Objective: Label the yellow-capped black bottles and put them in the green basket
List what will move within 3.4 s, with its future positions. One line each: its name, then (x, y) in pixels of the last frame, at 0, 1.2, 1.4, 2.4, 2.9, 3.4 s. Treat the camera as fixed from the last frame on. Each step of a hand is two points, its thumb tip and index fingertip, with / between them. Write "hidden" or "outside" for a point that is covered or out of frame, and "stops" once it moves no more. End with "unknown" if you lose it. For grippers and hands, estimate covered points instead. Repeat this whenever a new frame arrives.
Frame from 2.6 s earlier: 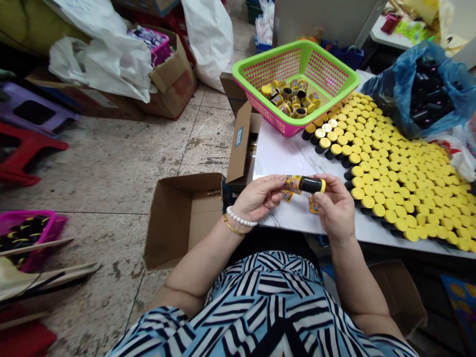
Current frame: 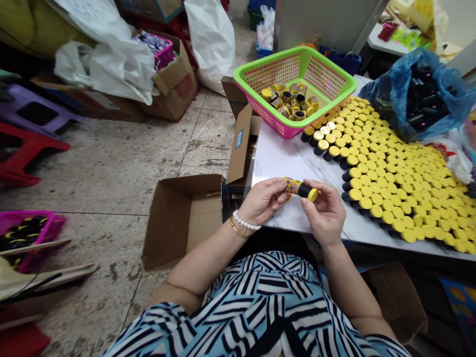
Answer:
yellow-capped black bottle: (304, 190) (305, 189) (303, 189) (305, 193) (306, 196) (318, 86)
yellow printed label sleeve: (293, 185) (303, 187) (301, 188) (304, 193) (304, 195) (316, 84)
left hand: (290, 181)/(292, 186) (306, 190)/(305, 181) (309, 195)/(309, 185) (308, 183)/(306, 190) (307, 174)/(305, 192) (282, 173)/(281, 173)
right hand: (304, 201)/(312, 186) (308, 204)/(316, 187) (307, 201)/(315, 188) (308, 198)/(311, 185) (302, 202)/(308, 182) (318, 92)/(322, 83)

